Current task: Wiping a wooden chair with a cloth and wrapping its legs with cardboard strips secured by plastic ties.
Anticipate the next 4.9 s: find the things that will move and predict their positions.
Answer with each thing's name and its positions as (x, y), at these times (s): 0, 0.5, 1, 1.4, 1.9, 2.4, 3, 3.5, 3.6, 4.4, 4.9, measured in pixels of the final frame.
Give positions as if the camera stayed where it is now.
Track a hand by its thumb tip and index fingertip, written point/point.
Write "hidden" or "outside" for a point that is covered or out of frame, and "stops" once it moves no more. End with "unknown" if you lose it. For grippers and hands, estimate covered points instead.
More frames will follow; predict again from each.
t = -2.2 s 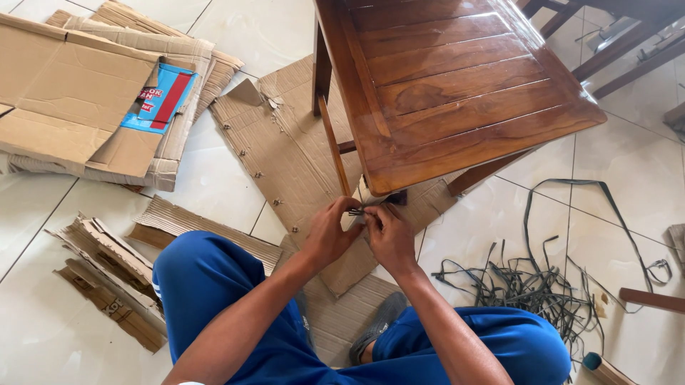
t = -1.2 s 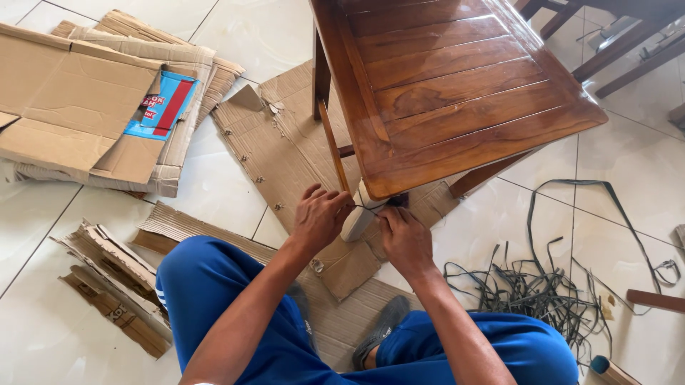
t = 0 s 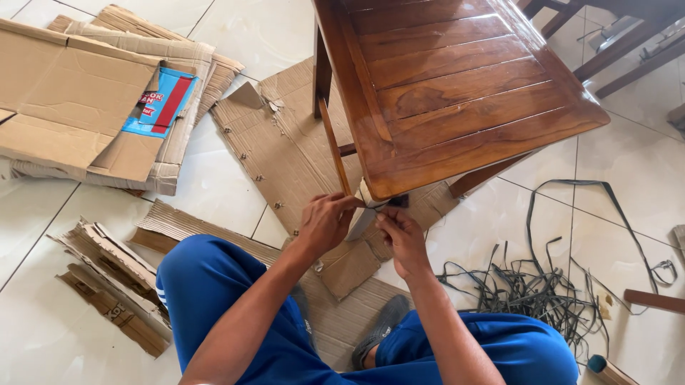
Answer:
left hand: (354, 207)/(360, 209) (356, 219)/(358, 218) (356, 200)/(359, 208) (361, 209)/(362, 208) (361, 210)/(364, 209) (366, 208)/(369, 208) (369, 208)/(369, 207) (364, 209)/(366, 207) (364, 209)/(366, 207) (370, 218)/(371, 213) (364, 212)/(367, 207)
right hand: (380, 217)/(378, 216) (370, 217)/(363, 206) (374, 216)/(366, 207) (374, 216)/(368, 207) (371, 214)/(369, 208) (369, 215)/(368, 209) (375, 212)/(379, 213) (372, 213)/(373, 208) stops

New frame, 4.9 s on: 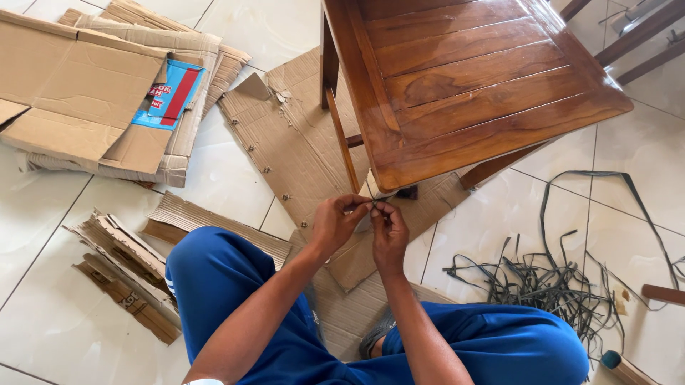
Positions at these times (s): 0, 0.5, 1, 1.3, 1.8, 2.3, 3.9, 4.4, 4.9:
right hand: (374, 211)/(373, 206) (373, 213)/(374, 208) (377, 218)/(377, 215) (371, 222)/(370, 220) (369, 227)/(366, 224) (364, 233)/(362, 229) (359, 286)/(357, 282) (439, 280)/(438, 277) (491, 278)/(491, 270)

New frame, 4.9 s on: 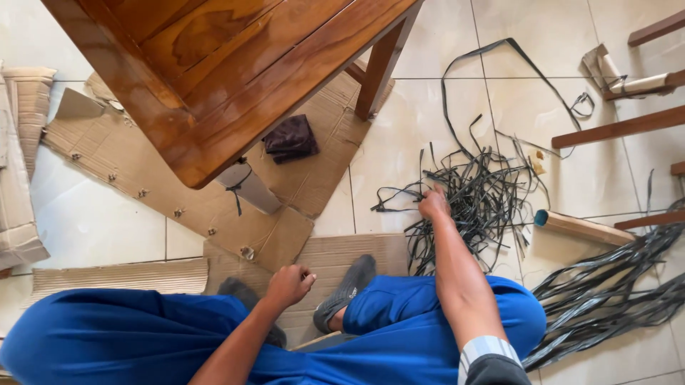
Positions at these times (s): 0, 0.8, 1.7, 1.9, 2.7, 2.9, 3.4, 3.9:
black plastic tie: hidden (360, 199) (271, 189) (261, 192) (281, 202) (278, 193) (275, 192) (251, 184)
left hand: (311, 277)/(310, 281) (306, 252)/(306, 253) (248, 197)/(219, 165) (250, 196)/(233, 164) (224, 180)/(229, 163) (223, 165)/(224, 152) (225, 167)/(227, 161) (219, 186)/(225, 180)
right hand: (423, 199)/(422, 191) (358, 180)/(357, 168) (266, 197)/(269, 182) (249, 201)/(262, 188) (266, 155)/(266, 164) (264, 150)/(260, 149) (271, 154)/(261, 150) (266, 168)/(265, 170)

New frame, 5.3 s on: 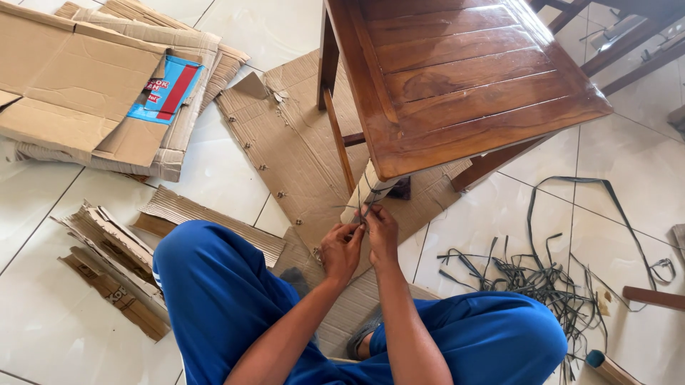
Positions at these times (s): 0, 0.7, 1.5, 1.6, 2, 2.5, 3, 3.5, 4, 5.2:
left hand: (363, 227)/(363, 228) (357, 204)/(356, 202) (357, 204)/(354, 207) (359, 204)/(356, 207) (360, 201)/(356, 202) (359, 197)/(360, 199) (361, 199)/(360, 200) (362, 209)/(361, 197) (352, 210)/(350, 208) (347, 187)/(346, 191)

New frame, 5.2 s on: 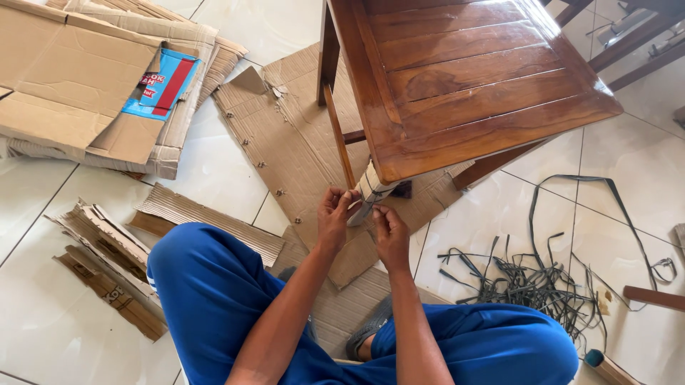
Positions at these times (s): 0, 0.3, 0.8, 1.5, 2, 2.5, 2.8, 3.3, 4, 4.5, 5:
left hand: (349, 191)/(348, 195) (351, 194)/(351, 198) (362, 211)/(363, 212) (362, 209)/(360, 212) (364, 203)/(362, 206) (360, 199)/(361, 203) (361, 199)/(362, 203) (360, 200)/(360, 203) (361, 202)/(358, 200) (357, 188)/(356, 191) (361, 188)/(360, 191)
right hand: (376, 213)/(371, 210) (378, 212)/(373, 209) (374, 212)/(371, 207) (367, 212)/(363, 206) (365, 212)/(364, 207) (369, 210)/(367, 208) (370, 209)/(373, 207) (366, 210)/(362, 204) (364, 211)/(362, 206) (371, 216)/(371, 214) (360, 222)/(361, 222)

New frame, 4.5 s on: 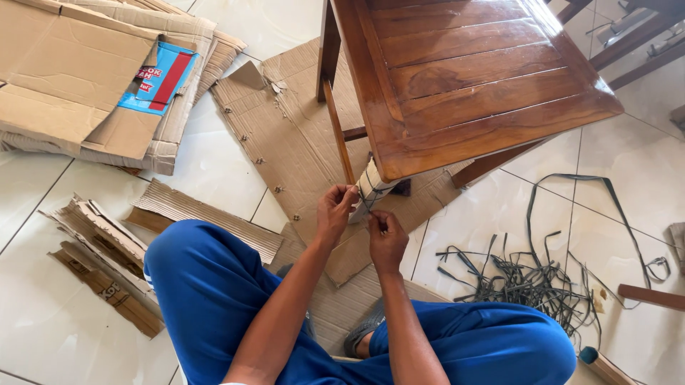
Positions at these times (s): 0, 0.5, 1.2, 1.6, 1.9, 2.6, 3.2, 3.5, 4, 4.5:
left hand: (357, 188)/(356, 191) (361, 188)/(361, 191) (350, 222)/(351, 223) (357, 274)/(356, 272) (381, 286)/(381, 285) (392, 291)/(390, 290) (379, 288)/(378, 288) (375, 284)/(373, 283) (376, 281)/(377, 279) (367, 276)/(368, 274)
right hand: (371, 216)/(371, 214) (360, 222)/(361, 222) (355, 248)/(355, 245) (377, 265)/(376, 261) (423, 273)/(425, 270) (451, 286)/(457, 276) (451, 269)/(458, 257) (444, 270)/(447, 261) (428, 264)/(436, 254) (428, 266)/(432, 265)

